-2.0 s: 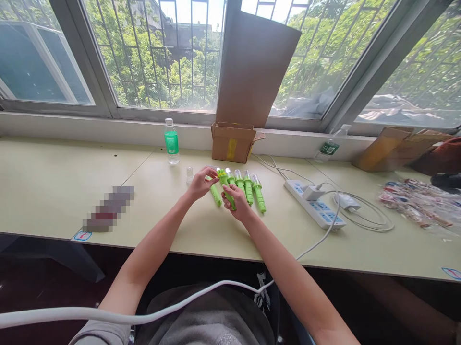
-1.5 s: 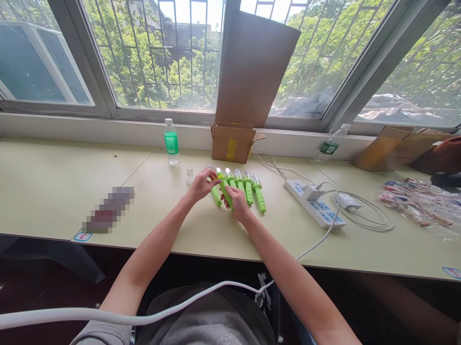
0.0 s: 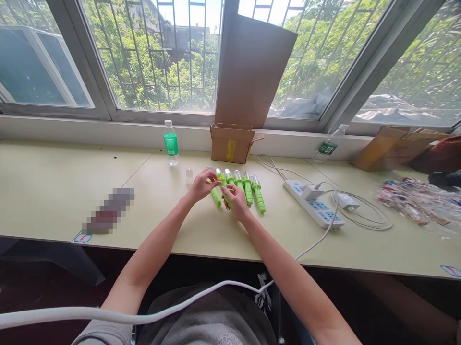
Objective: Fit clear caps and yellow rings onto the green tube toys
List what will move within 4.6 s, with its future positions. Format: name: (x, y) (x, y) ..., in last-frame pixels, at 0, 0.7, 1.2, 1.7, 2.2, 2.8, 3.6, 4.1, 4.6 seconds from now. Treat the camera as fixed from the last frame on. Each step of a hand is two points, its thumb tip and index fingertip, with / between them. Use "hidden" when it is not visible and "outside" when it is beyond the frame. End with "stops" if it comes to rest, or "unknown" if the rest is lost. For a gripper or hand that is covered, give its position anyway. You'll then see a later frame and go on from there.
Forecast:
left hand: (222, 183)/(217, 181) (221, 183)/(218, 180) (222, 184)/(217, 181) (222, 183)/(217, 182) (223, 185)/(219, 181) (224, 186)/(218, 182) (223, 184)/(216, 183) (222, 184)/(214, 183) (212, 172)/(210, 174)

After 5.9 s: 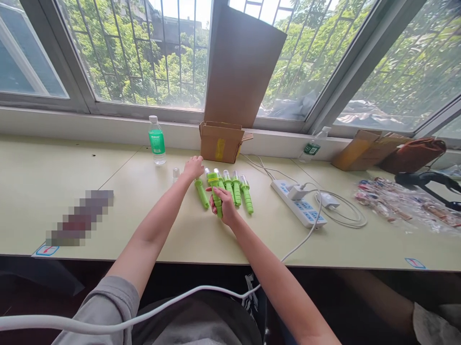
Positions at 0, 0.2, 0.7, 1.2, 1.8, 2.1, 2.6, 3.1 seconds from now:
green tube toy with yellow ring: (216, 196) (217, 195) (215, 195) (215, 196) (207, 194) stops
clear plastic cap: hidden hidden (203, 156) (181, 172) (184, 169) (191, 175) stops
left hand: (203, 168)/(203, 162) (201, 171)/(202, 168) (199, 161)/(202, 154) (184, 180)/(182, 169) (191, 175)/(182, 158) (197, 181)/(195, 167) (194, 181)/(196, 171) (194, 182)/(192, 170)
right hand: (214, 189)/(208, 191) (215, 189)/(209, 191) (213, 190)/(208, 193) (213, 190)/(207, 193) (203, 196)/(204, 201) (200, 199)/(204, 205) (199, 201)/(202, 200) unknown

